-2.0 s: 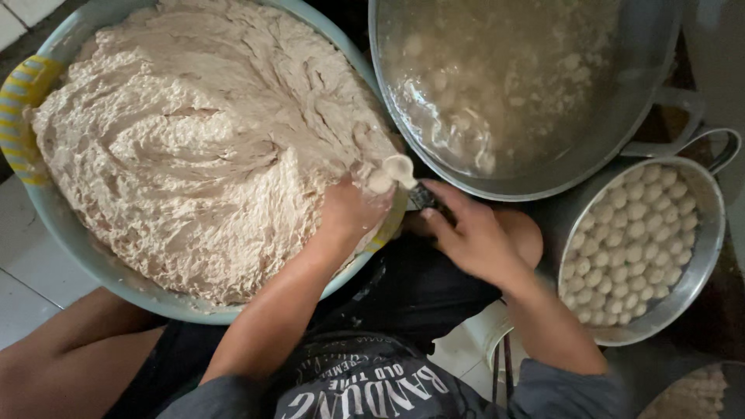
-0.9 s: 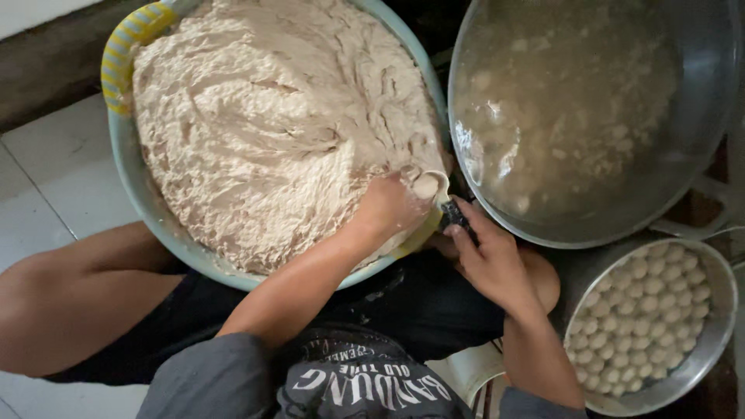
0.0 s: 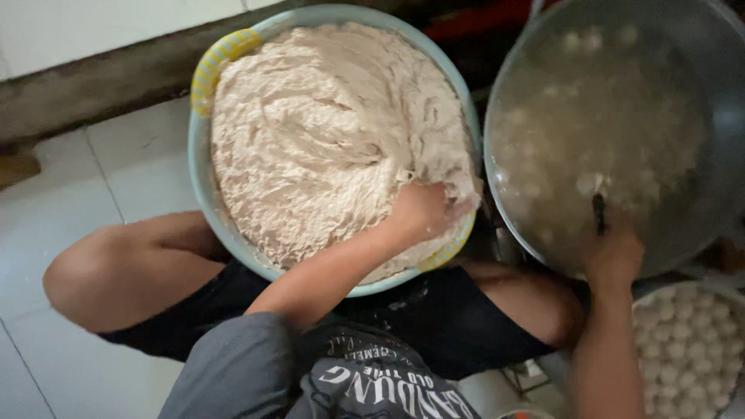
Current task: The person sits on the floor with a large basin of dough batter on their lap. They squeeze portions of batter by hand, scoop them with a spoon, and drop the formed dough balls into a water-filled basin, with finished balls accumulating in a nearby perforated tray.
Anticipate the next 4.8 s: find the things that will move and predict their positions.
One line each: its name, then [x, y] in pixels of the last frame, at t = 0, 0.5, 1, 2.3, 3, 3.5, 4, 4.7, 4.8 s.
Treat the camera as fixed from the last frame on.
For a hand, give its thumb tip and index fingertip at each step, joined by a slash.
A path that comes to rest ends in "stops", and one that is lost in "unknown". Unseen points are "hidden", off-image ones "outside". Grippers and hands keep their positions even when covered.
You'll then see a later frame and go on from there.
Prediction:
white spoon with black handle: [598, 204] [474, 236] [523, 219] [478, 246] [549, 242] [473, 253] [565, 240] [487, 245] [528, 237]
pale dough ball: hidden [454, 212] [522, 194] hidden hidden hidden hidden hidden hidden
pale dough ball: hidden hidden hidden hidden hidden hidden hidden [480, 223] [524, 214]
left hand: [477, 205]/[439, 203] [458, 220]/[454, 212] [476, 205]/[452, 206] [457, 234]/[452, 227] [469, 220]/[454, 202] [455, 229]/[445, 221] [465, 220]/[452, 207] [461, 228]/[435, 207] [457, 236]/[430, 218]
right hand: [589, 213]/[598, 201] [481, 258]/[486, 233] [520, 238]/[517, 223] [486, 269]/[487, 242] [549, 265]/[549, 252] [478, 275]/[478, 248] [565, 260]/[572, 242] [498, 267]/[496, 245] [529, 255]/[532, 237]

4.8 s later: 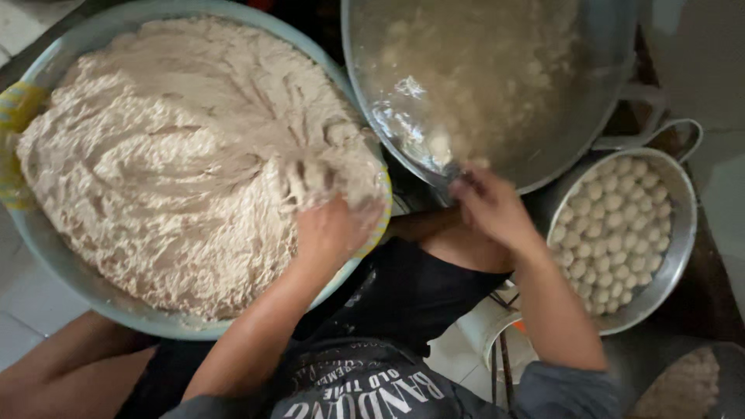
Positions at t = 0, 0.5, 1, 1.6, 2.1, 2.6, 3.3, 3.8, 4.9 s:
white spoon with black handle: [452, 169] [520, 129] [404, 202] [493, 148] [398, 210] [480, 122] [451, 159] [408, 195] [403, 194]
pale dough ball: [439, 148] [491, 117] hidden hidden hidden hidden hidden hidden hidden
pale dough ball: hidden hidden hidden hidden [377, 194] [478, 98] hidden hidden hidden
left hand: [381, 200]/[350, 192] [381, 183]/[347, 192] [384, 196]/[376, 188] [378, 182]/[354, 178] [383, 199]/[377, 192] [368, 203]/[335, 195] [379, 175]/[357, 155] [385, 188]/[365, 181] [381, 193]/[355, 178]
right hand: [458, 187]/[456, 167] [514, 148]/[523, 135] [418, 223]/[413, 198] [501, 164]/[505, 144] [413, 229]/[402, 195] [469, 140]/[467, 113] [464, 182]/[458, 166] [431, 206]/[419, 189] [424, 208]/[413, 189]

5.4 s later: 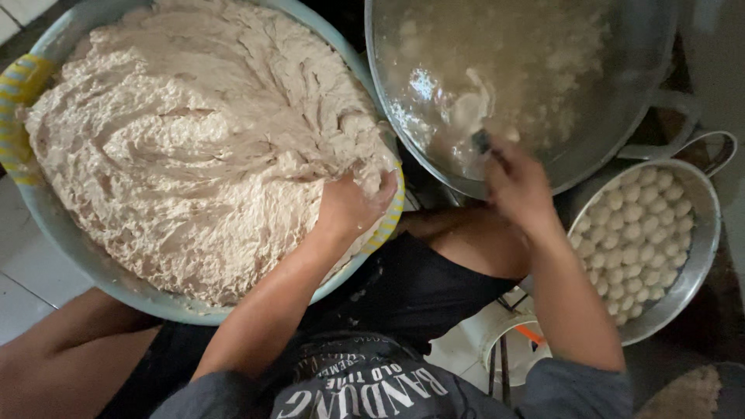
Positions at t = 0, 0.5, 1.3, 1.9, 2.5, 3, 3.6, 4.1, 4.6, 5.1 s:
white spoon with black handle: [480, 137] [406, 200] [517, 72] [407, 183] [506, 88] [403, 188] [486, 79] [400, 194] [466, 65] [486, 45]
pale dough ball: hidden hidden hidden hidden hidden hidden hidden [377, 173] [456, 36] [452, 24]
left hand: [390, 172]/[371, 154] [377, 187]/[365, 180] [383, 164]/[355, 169] [386, 173]/[378, 167] [390, 164]/[355, 168] [388, 178]/[372, 167] [392, 173]/[361, 169] [383, 186]/[373, 180] [390, 175]/[351, 179] [374, 136]/[365, 133]
right hand: [484, 165]/[482, 144] [424, 215]/[409, 196] [514, 86]/[530, 71] [425, 201]/[419, 176] [509, 113]/[514, 92] [423, 201]/[411, 182] [491, 107]/[493, 80] [413, 212]/[404, 190] [466, 87]/[466, 63] [484, 73]/[491, 50]

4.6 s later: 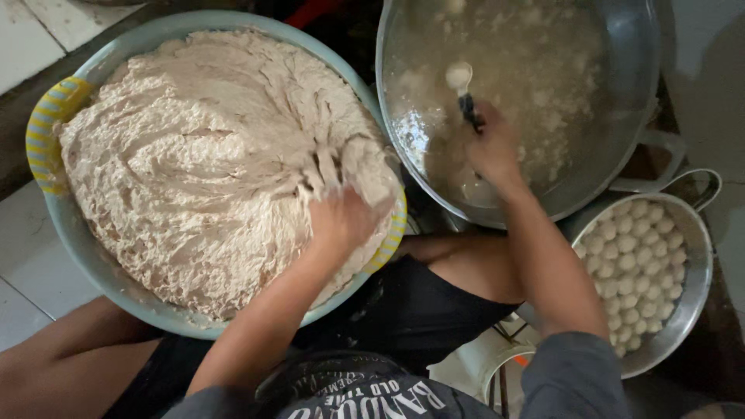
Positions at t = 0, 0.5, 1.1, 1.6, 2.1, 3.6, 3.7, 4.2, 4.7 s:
white spoon with black handle: [467, 102] [485, 86] [403, 196] [471, 116] [401, 199] [505, 74] [505, 78] [520, 75] [504, 107]
left hand: [394, 200]/[356, 203] [380, 164]/[371, 160] [387, 189]/[374, 176] [389, 186]/[355, 188] [385, 185]/[372, 180] [234, 177]/[215, 193] [224, 195]/[195, 199] [395, 215]/[346, 162] [380, 164]/[334, 152]
right hand: [466, 122]/[466, 100] [483, 110]/[489, 90] [422, 211]/[411, 193] [481, 140]/[475, 118] [420, 213]/[409, 194] [503, 89]/[513, 66] [506, 86]/[522, 66] [512, 95]/[524, 74] [496, 115]/[513, 92]

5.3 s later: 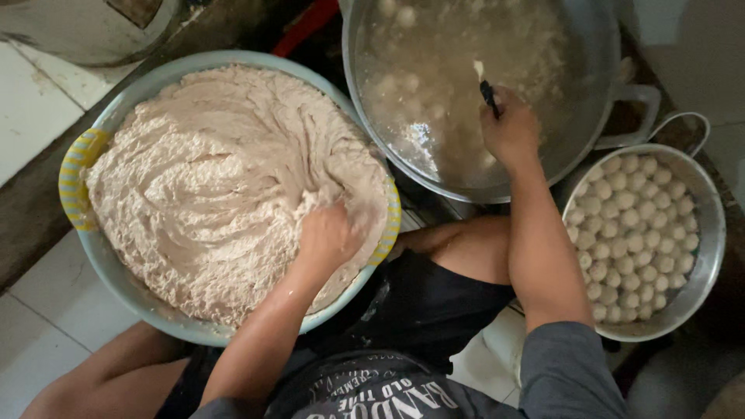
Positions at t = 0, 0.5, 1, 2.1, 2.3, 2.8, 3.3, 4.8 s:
white spoon with black handle: [485, 87] [407, 214] [437, 185] [422, 174] [429, 150] [400, 223] [491, 136] [473, 174]
pale dough ball: hidden [368, 211] [420, 164] hidden hidden hidden hidden hidden
pale dough ball: hidden hidden hidden hidden hidden [377, 211] [481, 115] hidden
left hand: [377, 215]/[347, 217] [387, 211]/[363, 190] [388, 205]/[351, 193] [388, 213]/[354, 206] [388, 213]/[357, 211] [387, 218]/[378, 208] [390, 220]/[353, 204] [389, 207]/[364, 201]
right hand: [483, 106]/[490, 86] [425, 230]/[412, 207] [451, 205]/[443, 182] [432, 195]/[426, 170] [444, 169]/[438, 142] [412, 240]/[403, 212] [490, 154]/[493, 142] [483, 191]/[482, 169]

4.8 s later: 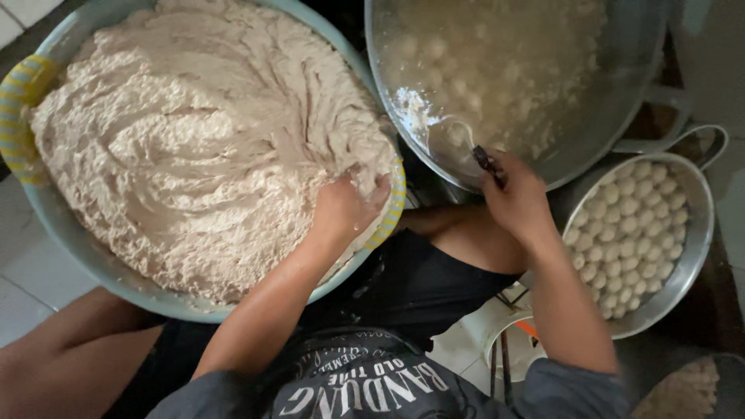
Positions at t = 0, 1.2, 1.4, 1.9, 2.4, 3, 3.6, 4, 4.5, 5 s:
white spoon with black handle: [478, 154] [448, 168] [410, 198] [465, 129] [508, 67] [397, 184] [451, 103] [396, 185] [478, 75] [500, 58]
pale dough ball: hidden hidden [380, 184] [455, 96] [495, 47] hidden hidden hidden hidden hidden
pale dough ball: hidden hidden hidden hidden hidden hidden hidden [370, 168] [473, 42] [474, 29]
left hand: [386, 179]/[358, 168] [387, 180]/[365, 166] [390, 191]/[377, 177] [343, 145]/[300, 141] [374, 158]/[349, 174] [382, 174]/[366, 164] [378, 160]/[356, 143] [378, 176]/[367, 159] [364, 202]/[375, 177] [375, 147]/[347, 156]
right hand: [486, 174]/[488, 150] [457, 189]/[450, 167] [423, 219]/[416, 190] [468, 144]/[465, 138] [502, 77]/[516, 53] [413, 203]/[402, 178] [455, 124]/[455, 100] [409, 207]/[398, 177] [472, 90]/[472, 85] [493, 86]/[501, 69]

